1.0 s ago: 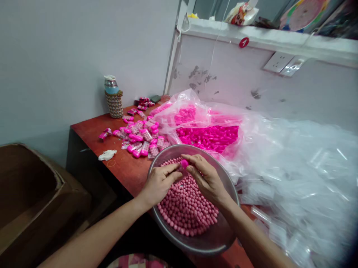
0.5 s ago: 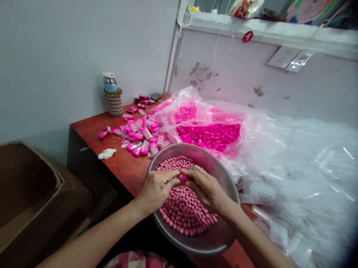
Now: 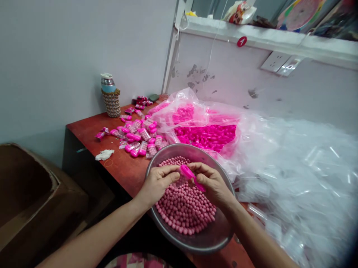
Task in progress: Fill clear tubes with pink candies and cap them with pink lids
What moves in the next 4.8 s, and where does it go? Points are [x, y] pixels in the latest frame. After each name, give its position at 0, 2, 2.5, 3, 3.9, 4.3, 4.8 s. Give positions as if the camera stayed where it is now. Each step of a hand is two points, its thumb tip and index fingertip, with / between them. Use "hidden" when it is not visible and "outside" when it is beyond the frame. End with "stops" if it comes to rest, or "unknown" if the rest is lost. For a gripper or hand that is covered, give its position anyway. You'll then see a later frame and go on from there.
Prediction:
clear plastic tube: hidden hidden hidden [243, 234] [216, 182] [168, 173] [183, 168]
right hand: [199, 176]/[192, 168] [260, 201]/[253, 197] outside/[251, 240] [253, 240]/[239, 222] [229, 194]/[226, 179] [172, 172]/[169, 172] [185, 176]/[182, 164]

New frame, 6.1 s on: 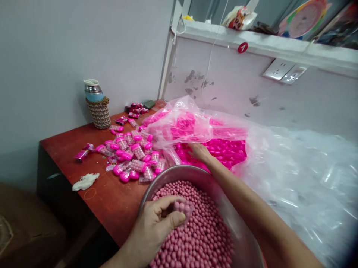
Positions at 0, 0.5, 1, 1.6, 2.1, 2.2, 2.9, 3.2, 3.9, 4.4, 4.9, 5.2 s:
clear plastic tube: [182, 211] [182, 214] [179, 213] [181, 234] [177, 230] [188, 241] [173, 192] hidden hidden hidden hidden hidden
pink flip lid: hidden hidden [197, 173] [186, 229] [190, 218] [193, 230] [180, 185] hidden hidden hidden hidden hidden
clear plastic tube: hidden hidden hidden hidden hidden hidden hidden hidden [251, 239] [168, 231] [186, 219] [189, 222]
left hand: [186, 214]/[191, 202] [185, 216]/[188, 203] [181, 213]/[189, 211] [179, 235]/[189, 230] [179, 224]/[186, 207] [186, 238]/[196, 224] [176, 191]/[172, 176] [190, 172]/[185, 156] [184, 217]/[181, 199] [174, 216]/[175, 197] [186, 229]/[190, 206] [188, 232]/[192, 216]
right hand: [188, 150]/[187, 149] [189, 151]/[186, 149] [200, 172]/[193, 164] [201, 238]/[183, 225] [213, 232]/[201, 208] [203, 230]/[193, 213] [214, 236]/[193, 222] [292, 259]/[280, 245] [251, 251]/[241, 225] [167, 239]/[160, 224] [193, 233]/[190, 211] [196, 235]/[191, 223]

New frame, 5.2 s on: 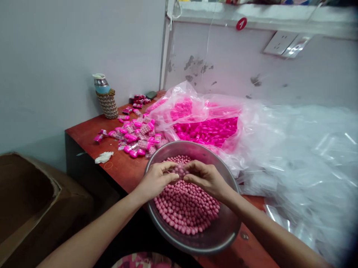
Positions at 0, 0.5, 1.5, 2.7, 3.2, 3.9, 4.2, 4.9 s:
clear plastic tube: [180, 171] [177, 168] [173, 163] [172, 165] [173, 168] [174, 176] [178, 177] [174, 171]
pink flip lid: hidden hidden [193, 140] [174, 157] [175, 158] [175, 170] [182, 176] [176, 160]
left hand: [179, 176]/[183, 169] [178, 170]/[178, 166] [173, 163]/[177, 158] [173, 165]/[176, 160] [174, 170]/[179, 163] [173, 178]/[176, 183] [177, 177]/[182, 177] [173, 167]/[176, 168]
right hand: [185, 178]/[182, 171] [191, 135]/[189, 134] [194, 146]/[193, 144] [180, 169]/[174, 166] [185, 168]/[179, 160] [183, 180]/[181, 179] [181, 183]/[164, 156] [173, 178]/[176, 154]

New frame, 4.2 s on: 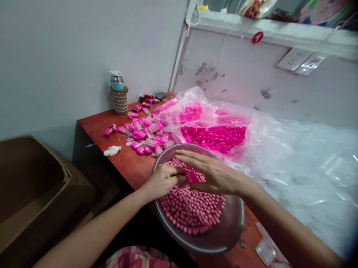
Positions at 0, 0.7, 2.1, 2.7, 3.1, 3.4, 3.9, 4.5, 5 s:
pink flip lid: [192, 176] [186, 161] hidden hidden hidden hidden hidden hidden hidden
clear plastic tube: hidden hidden hidden [256, 210] [222, 193] [212, 192] [174, 191] [193, 175] [197, 181]
clear plastic tube: hidden hidden hidden [236, 201] [206, 187] [183, 160] [183, 168] stops
left hand: [186, 178]/[191, 178] [184, 168]/[186, 169] [193, 173]/[189, 174] [235, 178]/[228, 175] [224, 186]/[216, 188] [191, 158]/[188, 158] [178, 157]/[181, 153] [195, 175]/[197, 173] [195, 185]/[200, 182]
right hand: [191, 183]/[179, 155] [181, 178]/[187, 156] unknown

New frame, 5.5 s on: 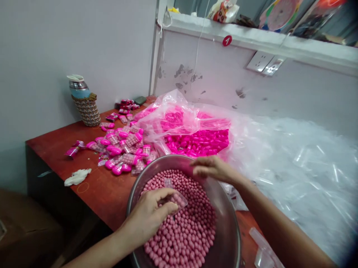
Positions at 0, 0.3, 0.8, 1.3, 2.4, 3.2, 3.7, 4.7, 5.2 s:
clear plastic tube: [179, 200] [178, 200] [172, 192] [168, 188] [170, 192] [172, 196] [172, 205] [174, 213] [173, 211]
pink flip lid: hidden hidden hidden hidden [185, 187] [185, 187] [178, 201] [182, 208] [178, 205]
left hand: [176, 204]/[183, 196] [175, 198]/[181, 191] [173, 194]/[177, 187] [171, 189]/[172, 181] [171, 193]/[172, 185] [174, 201]/[177, 192] [175, 210]/[180, 208] [176, 214]/[183, 201] [174, 211]/[182, 203]
right hand: [194, 171]/[191, 169] [197, 140]/[197, 141] [196, 144]/[195, 143] [188, 136]/[186, 134] [182, 186]/[189, 191] [185, 195]/[181, 184] [184, 208]/[176, 191] [193, 205]/[185, 195] [177, 199]/[162, 203]

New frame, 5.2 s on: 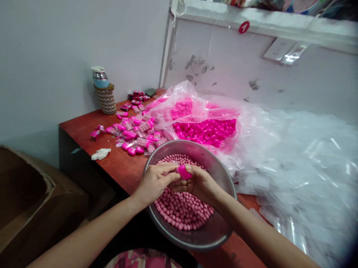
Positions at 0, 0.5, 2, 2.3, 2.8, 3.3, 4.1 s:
clear plastic tube: hidden hidden [165, 181] [169, 181] [187, 175] [187, 177] [180, 166]
left hand: [181, 175]/[188, 171] [176, 121]/[172, 110] [168, 163]/[171, 158] [166, 161]/[169, 153] [188, 180]/[194, 172] [189, 180]/[194, 176] [179, 161]/[185, 162]
right hand: [184, 167]/[171, 172] [262, 206]/[256, 203] [165, 183]/[161, 184] [171, 188]/[165, 175] [192, 184]/[186, 167] [191, 186]/[190, 183] [186, 132]/[189, 131]

